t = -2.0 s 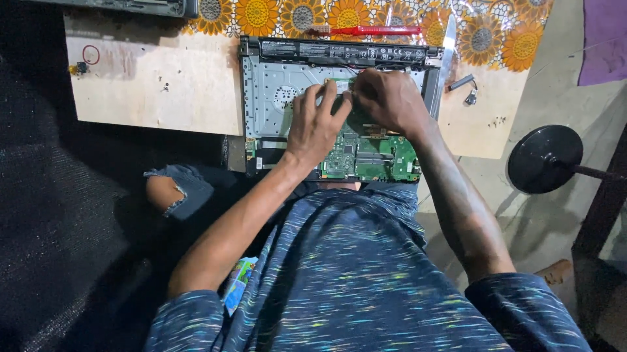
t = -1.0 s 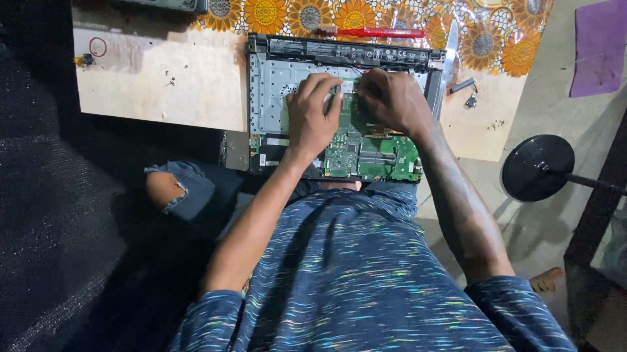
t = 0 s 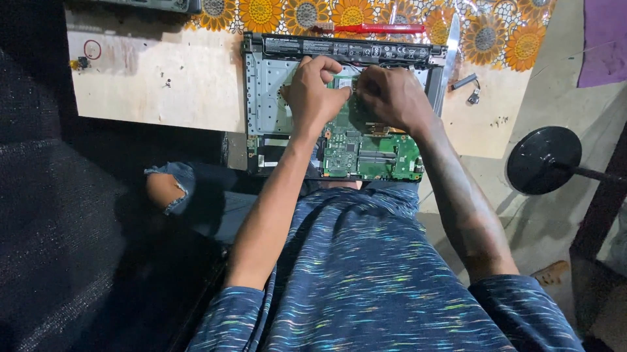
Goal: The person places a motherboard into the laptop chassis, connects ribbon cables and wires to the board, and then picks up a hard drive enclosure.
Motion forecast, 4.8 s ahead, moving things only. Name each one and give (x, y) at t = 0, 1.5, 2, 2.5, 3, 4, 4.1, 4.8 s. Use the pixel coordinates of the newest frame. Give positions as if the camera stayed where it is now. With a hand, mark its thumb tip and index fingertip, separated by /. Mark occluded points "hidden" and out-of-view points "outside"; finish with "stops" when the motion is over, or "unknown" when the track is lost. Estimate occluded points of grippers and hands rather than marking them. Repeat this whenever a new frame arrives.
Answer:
left hand: (349, 90)/(339, 73) (348, 90)/(335, 74) (346, 86)/(341, 76) (353, 87)/(347, 84) (351, 85)/(348, 83) (345, 88)/(346, 75) stops

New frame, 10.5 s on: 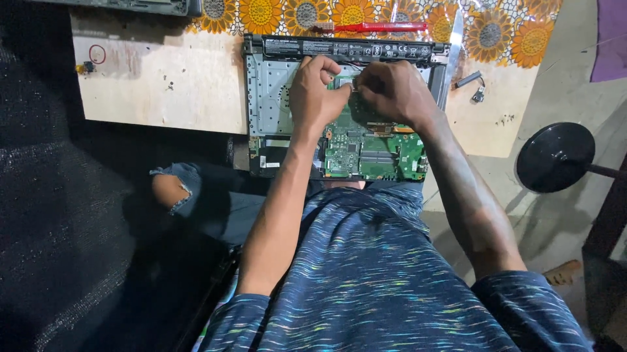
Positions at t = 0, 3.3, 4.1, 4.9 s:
left hand: (347, 86)/(336, 75) (345, 95)/(339, 80) (343, 99)/(343, 92) (337, 98)/(339, 93)
right hand: (367, 91)/(359, 86) (448, 118)/(444, 128) (486, 104)/(504, 93) (489, 103)/(507, 94)

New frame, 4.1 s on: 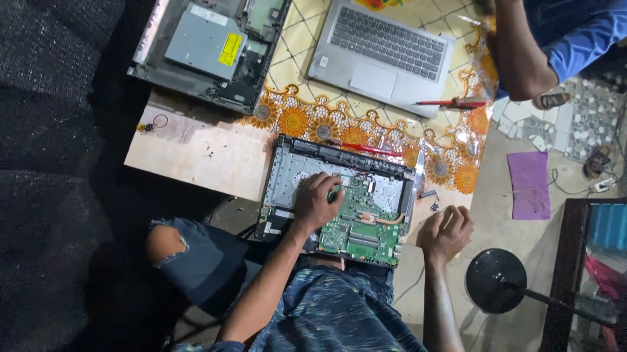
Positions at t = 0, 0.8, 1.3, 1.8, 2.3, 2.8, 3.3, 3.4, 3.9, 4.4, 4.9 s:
grey metal optical drive with yellow label: (206, 41) (206, 41) (206, 41) (212, 37) (257, 116) (291, 183) (284, 202) (286, 203) (288, 199) (268, 210) (280, 230)
left hand: (341, 190)/(342, 184) (338, 187)/(340, 184) (262, 85)/(238, 58) (240, 70)/(182, 4) (289, 156)/(223, 99) (309, 231)/(272, 170) (268, 257)/(304, 177) (270, 259)/(301, 177) (294, 250)/(297, 184) (249, 231)/(253, 211) (259, 262)/(254, 245)
right hand: (440, 213)/(451, 207) (442, 212)/(453, 208) (439, 216)/(450, 208) (439, 215)/(451, 207) (441, 211)/(455, 203) (330, 242)/(325, 208) (305, 266)/(313, 226) (308, 264)/(316, 225) (305, 260)/(305, 235) (316, 244)/(323, 224) (311, 285)/(315, 257)

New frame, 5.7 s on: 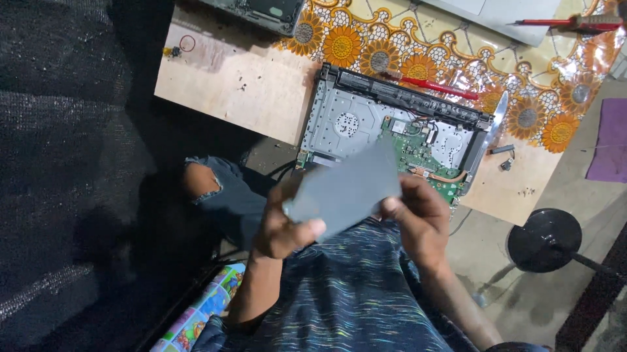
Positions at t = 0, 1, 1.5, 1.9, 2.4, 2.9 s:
grey metal optical drive with yellow label: (345, 191) (348, 215) (323, 195) (331, 171) (333, 186) (341, 173)
left hand: (315, 226)/(334, 181) (331, 205)/(330, 187) (286, 181)/(290, 177) (309, 182)/(313, 163) (305, 186)/(310, 152) (313, 187)/(308, 134)
right hand: (384, 197)/(386, 181) (384, 191)/(372, 169) (359, 221)/(342, 208) (368, 196)/(367, 173) (356, 221)/(368, 180) (364, 211)/(389, 165)

